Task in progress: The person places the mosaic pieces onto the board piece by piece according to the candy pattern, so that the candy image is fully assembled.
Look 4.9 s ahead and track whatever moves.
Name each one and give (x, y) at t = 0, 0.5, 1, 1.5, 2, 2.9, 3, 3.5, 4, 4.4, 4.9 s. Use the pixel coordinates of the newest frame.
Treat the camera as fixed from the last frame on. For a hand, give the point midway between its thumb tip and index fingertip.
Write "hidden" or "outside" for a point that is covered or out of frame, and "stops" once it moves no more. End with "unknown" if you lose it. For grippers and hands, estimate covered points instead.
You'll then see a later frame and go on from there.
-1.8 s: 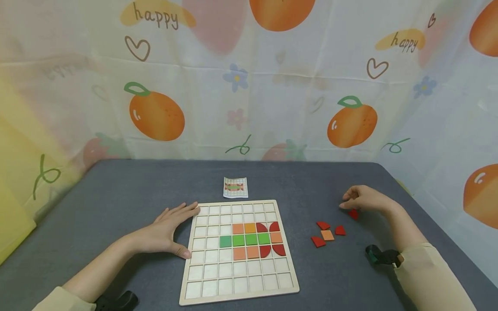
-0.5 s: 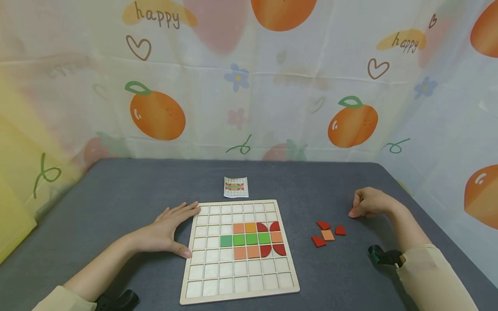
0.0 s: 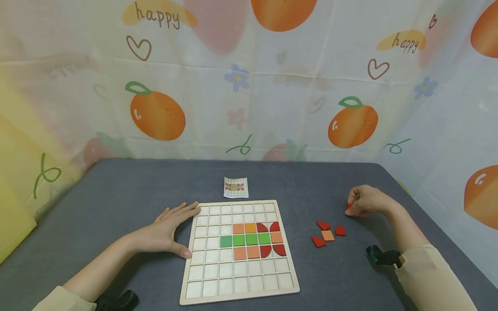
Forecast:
red quarter-circle tile: (349, 208) (326, 198) (290, 199) (249, 206) (226, 216) (226, 231) stops
right hand: (341, 210) (318, 201) (284, 199) (244, 203) (223, 213) (221, 227) (221, 227) (221, 227) (234, 211) (260, 206) (287, 211)

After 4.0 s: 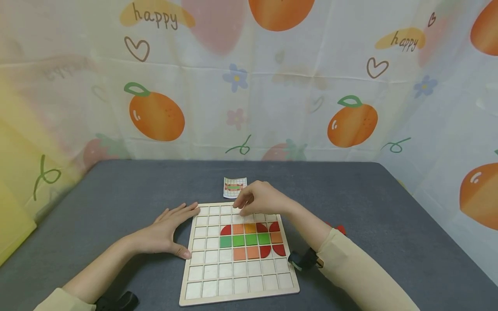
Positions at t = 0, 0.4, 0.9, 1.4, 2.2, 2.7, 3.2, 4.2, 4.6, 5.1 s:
red quarter-circle tile: (323, 226) (323, 226) (323, 226) (323, 226) (322, 225) (322, 225) (321, 225) (292, 217) (277, 221) (255, 225)
right hand: (234, 211) (259, 206) (287, 211) (310, 219) (319, 225) (320, 226) (321, 226) (285, 215) (270, 218) (249, 220)

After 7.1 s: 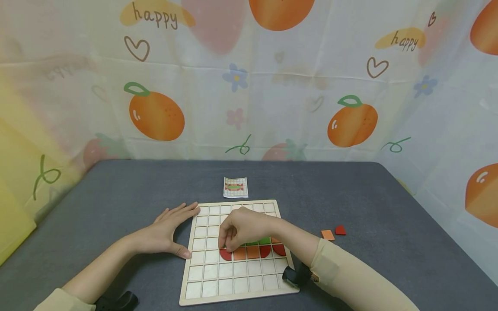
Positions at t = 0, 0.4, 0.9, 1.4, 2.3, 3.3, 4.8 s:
orange square tile: (328, 235) (328, 235) (328, 235) (328, 235) (328, 235) (328, 233) (291, 213)
right hand: (221, 249) (222, 230) (248, 208) (267, 209) (316, 228) (324, 234) (284, 210)

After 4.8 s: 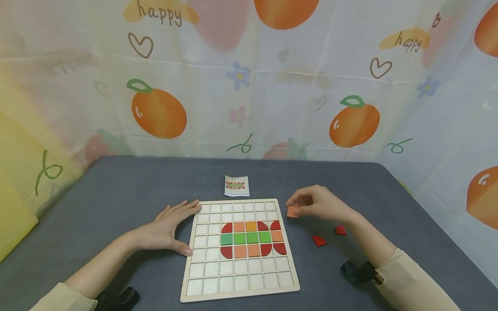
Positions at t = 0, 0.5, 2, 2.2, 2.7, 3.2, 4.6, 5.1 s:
orange square tile: (293, 212) (259, 219) (214, 236) (214, 236) stops
right hand: (285, 209) (254, 215) (209, 232) (208, 233) (209, 237) (208, 237) (284, 215) (304, 230)

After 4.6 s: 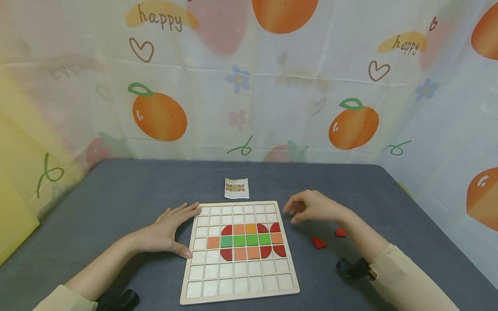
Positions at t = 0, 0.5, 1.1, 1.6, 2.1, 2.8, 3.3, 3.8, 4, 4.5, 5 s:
red quarter-circle tile: (318, 243) (318, 243) (316, 241) (315, 236) (310, 233) (298, 226) (278, 220) (255, 216) (245, 214) (227, 213) (210, 219)
right hand: (283, 218) (303, 232) (311, 241) (311, 238) (304, 235) (288, 224) (272, 218) (249, 214) (240, 212) (221, 210) (205, 216)

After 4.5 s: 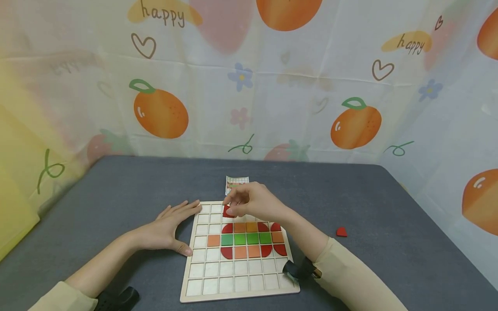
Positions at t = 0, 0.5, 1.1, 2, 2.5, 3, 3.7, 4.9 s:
red quarter-circle tile: (228, 212) (210, 217) (214, 227) stops
right hand: (222, 209) (206, 214) (208, 224) (210, 227) (208, 220) (235, 204) (274, 202) (336, 232)

